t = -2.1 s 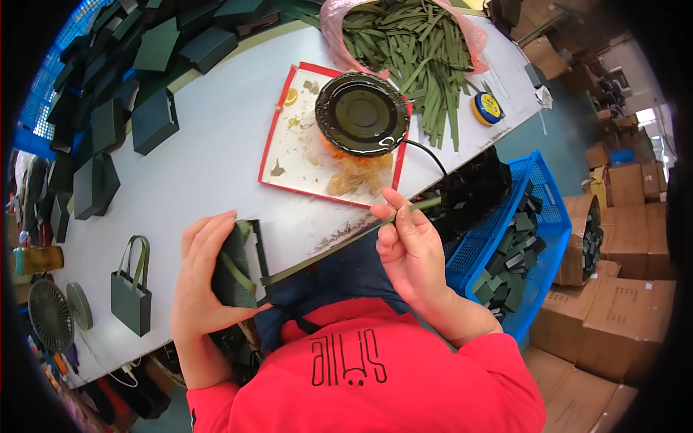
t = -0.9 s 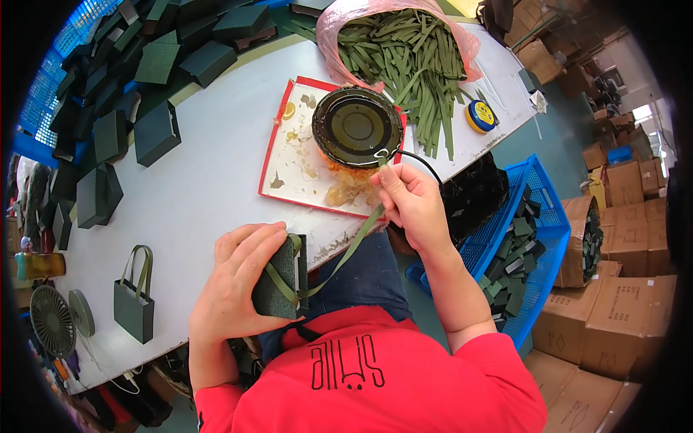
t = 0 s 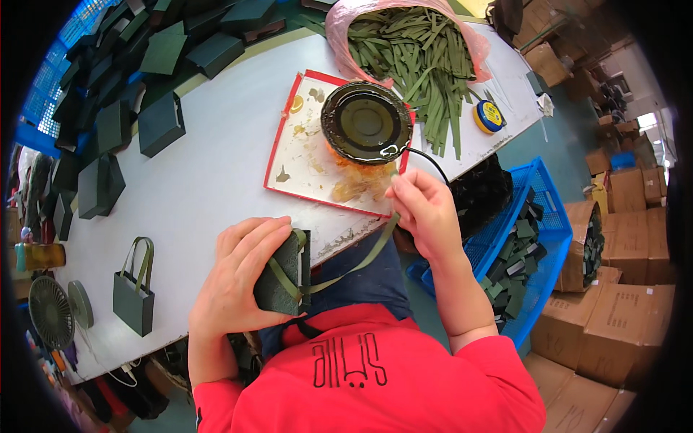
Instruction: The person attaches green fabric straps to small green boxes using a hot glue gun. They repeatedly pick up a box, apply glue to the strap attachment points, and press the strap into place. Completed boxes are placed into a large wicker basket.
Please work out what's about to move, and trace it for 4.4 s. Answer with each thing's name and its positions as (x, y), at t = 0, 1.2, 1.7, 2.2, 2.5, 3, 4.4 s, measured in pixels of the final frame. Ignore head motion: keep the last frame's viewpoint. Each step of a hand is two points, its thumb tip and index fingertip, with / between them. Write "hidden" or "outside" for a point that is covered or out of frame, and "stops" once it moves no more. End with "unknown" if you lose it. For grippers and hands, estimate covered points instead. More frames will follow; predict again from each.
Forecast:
small dark green box: (284, 274) (292, 289) (289, 286) (277, 276) (281, 281) (289, 277) (296, 281)
olive green fabric strap: (370, 255) (341, 304) (329, 290) (332, 269) (332, 270) (334, 279) (331, 286)
left hand: (296, 308)/(289, 230) (303, 307)/(313, 239) (298, 306)/(306, 233) (297, 304)/(285, 220) (300, 307)/(291, 225) (302, 297)/(300, 226) (302, 297)/(310, 231)
right hand: (394, 182)/(388, 197) (327, 259)/(342, 270) (322, 251)/(325, 265) (363, 214)/(348, 215) (337, 235)/(337, 233) (326, 244)/(329, 249) (325, 247)/(334, 254)

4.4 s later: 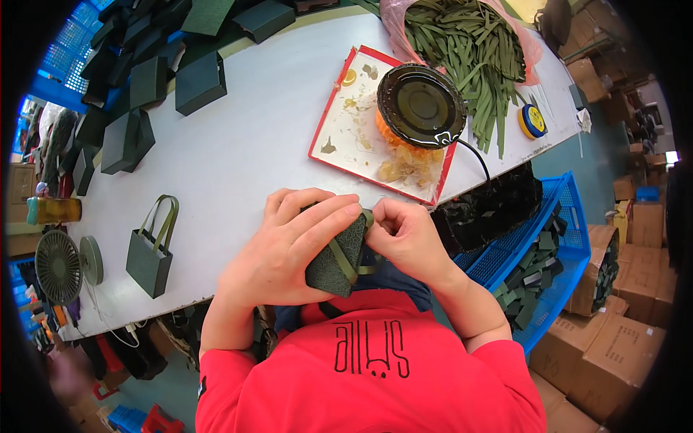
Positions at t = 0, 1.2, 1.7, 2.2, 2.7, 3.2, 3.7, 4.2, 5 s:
small dark green box: (337, 255) (316, 285) (315, 294) (309, 289) (154, 232) (135, 273) stops
olive green fabric strap: (375, 265) (374, 346) (378, 349) (371, 348) (197, 175) (143, 197) stops
left hand: (332, 275)/(355, 206) (279, 296)/(336, 222) (283, 300)/(347, 232) (265, 295)/(344, 237) (188, 234)/(143, 197) (247, 231)/(245, 213) (364, 259)/(380, 246) (363, 248)/(372, 236) (318, 231)/(312, 231)
right hand: (362, 225)/(370, 234) (358, 259)/(350, 238) (358, 275)/(360, 268) (359, 241)/(352, 242) (380, 228)/(381, 226) (373, 247)/(375, 248) (375, 248)/(373, 253) (376, 230)/(374, 243) (528, 157)/(531, 151)

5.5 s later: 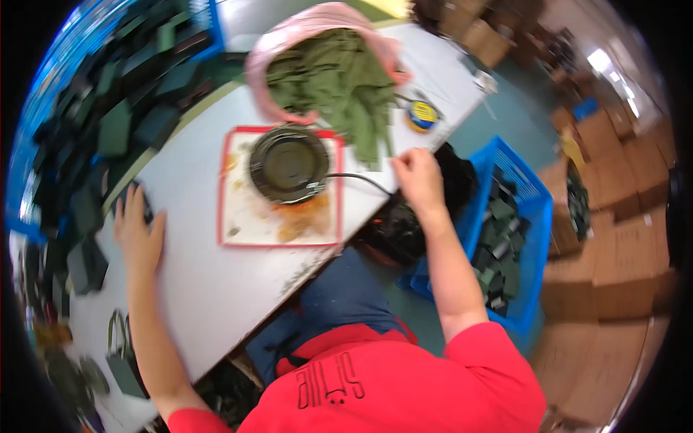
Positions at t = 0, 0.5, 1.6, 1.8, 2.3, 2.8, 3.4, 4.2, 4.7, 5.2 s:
small dark green box: (136, 206) (154, 253) (218, 286) (220, 286) (220, 285) (224, 287) (229, 291) (251, 314) (230, 305) (242, 315)
olive green fabric strap: hidden hidden (385, 140) (409, 167) (332, 219) (332, 222) (299, 269) (291, 314) (277, 302) (305, 291)
left hand: (158, 219)/(140, 189) (166, 267)/(149, 229) (237, 311)/(206, 260) (238, 310)/(206, 260) (241, 306)/(209, 260) unknown
right hand: (394, 161)/(402, 163) (377, 160)/(389, 160) (388, 159)/(382, 151) (401, 166)/(397, 159) (334, 190)/(332, 196) (322, 192)/(329, 202) (305, 270)/(308, 273) (282, 322)/(304, 325) (308, 272)/(299, 274) (323, 270)/(301, 263)

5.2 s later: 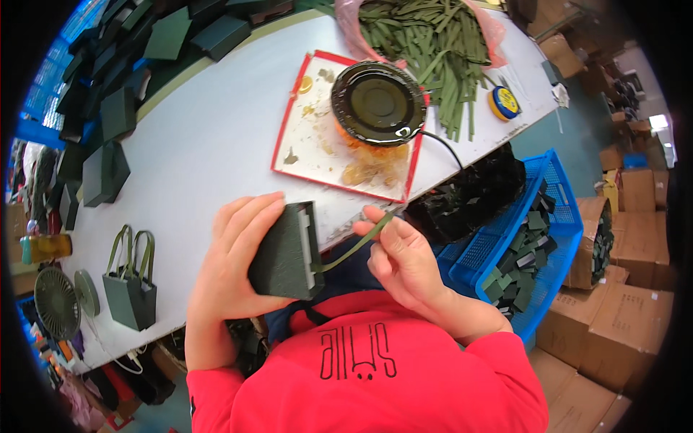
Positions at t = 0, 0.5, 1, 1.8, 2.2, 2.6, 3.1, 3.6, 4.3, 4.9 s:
small dark green box: (287, 252) (271, 251) (292, 249) (290, 249) (297, 257) (300, 264) (306, 270) (305, 267) (207, 239) (194, 210)
olive green fabric strap: (361, 242) (393, 215) (383, 224) (382, 222) (369, 262) (358, 285) (345, 273) (348, 275) (217, 152) (211, 185)
left hand: (297, 283)/(282, 205) (283, 286)/(265, 208) (299, 281)/(288, 207) (297, 281)/(286, 208) (302, 287)/(300, 208) (305, 293)/(306, 212) (301, 293)/(314, 225) (299, 296)/(316, 230) (196, 223)/(183, 201) (213, 235)/(193, 240)
right hand: (389, 226)/(363, 212) (445, 182)/(431, 177) (416, 154)/(407, 159) (413, 146)/(410, 160) (365, 222)/(365, 229) (332, 233)/(342, 242) (330, 240)/(345, 253) (329, 242)/(339, 252) (475, 127)/(478, 131) (475, 125)/(480, 130)

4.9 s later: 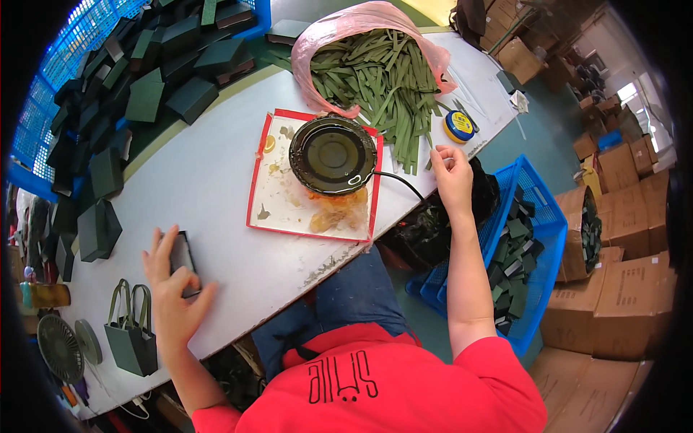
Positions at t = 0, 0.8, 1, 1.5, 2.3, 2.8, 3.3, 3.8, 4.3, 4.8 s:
small dark green box: (184, 265) (195, 274) (195, 275) (213, 279) (218, 280) (220, 281) (254, 282) (263, 289) (271, 292) (270, 292)
olive green fabric strap: (196, 242) (196, 287) (196, 287) (211, 285) (219, 288) (224, 290) (249, 292) (256, 293) (265, 296) (265, 296)
olive green fabric strap: (430, 146) (437, 153) (435, 154) (390, 212) (368, 219) (371, 217) (306, 276) (309, 268) stops
left hand: (203, 287)/(185, 292) (215, 305)/(199, 256) (215, 305)/(199, 256) (239, 304)/(205, 246) unknown
right hand: (433, 154)/(439, 157) (446, 151)/(446, 143) (447, 157)/(437, 153) (404, 202)/(398, 201) (372, 180)/(374, 189) (378, 183)/(383, 193) (308, 291)/(316, 293) (294, 305)/(301, 305) (295, 304)/(303, 307) (291, 300)/(304, 307)

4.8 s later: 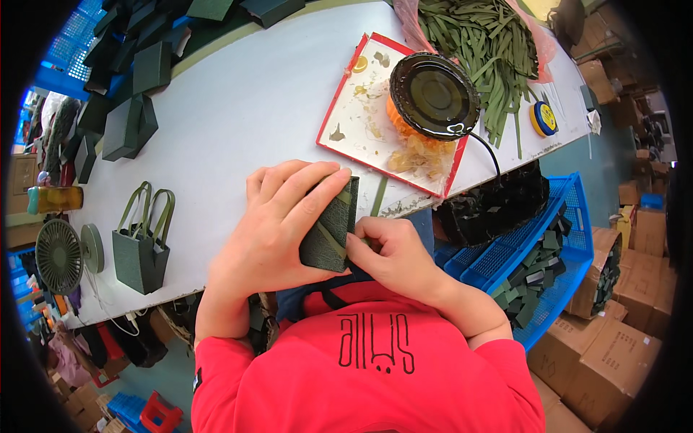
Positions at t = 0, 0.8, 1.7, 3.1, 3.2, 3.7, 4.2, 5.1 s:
small dark green box: (329, 224) (326, 221) (326, 223) (321, 225) (321, 225) (336, 237) (340, 247) (336, 246)
olive green fabric strap: (322, 227) (318, 225) (314, 230) (306, 231) (306, 231) (327, 241) (330, 247) (329, 247)
olive green fabric strap: (376, 206) (381, 200) (387, 233) (395, 202) (395, 202) (389, 267) (387, 275) (381, 256)
left hand: (333, 253)/(345, 177) (335, 253)/(338, 171) (340, 260)/(328, 167) (328, 266)/(323, 177) (328, 266)/(323, 177) (346, 278)/(352, 179) (349, 285)/(362, 191) (341, 281)/(359, 198)
right hand: (346, 238)/(356, 250) (344, 235)/(355, 236) (410, 221)/(382, 207) (455, 140)/(450, 153) (457, 142)/(452, 153) (391, 217)/(392, 220) (369, 221)/(379, 225) (370, 211)/(367, 220)

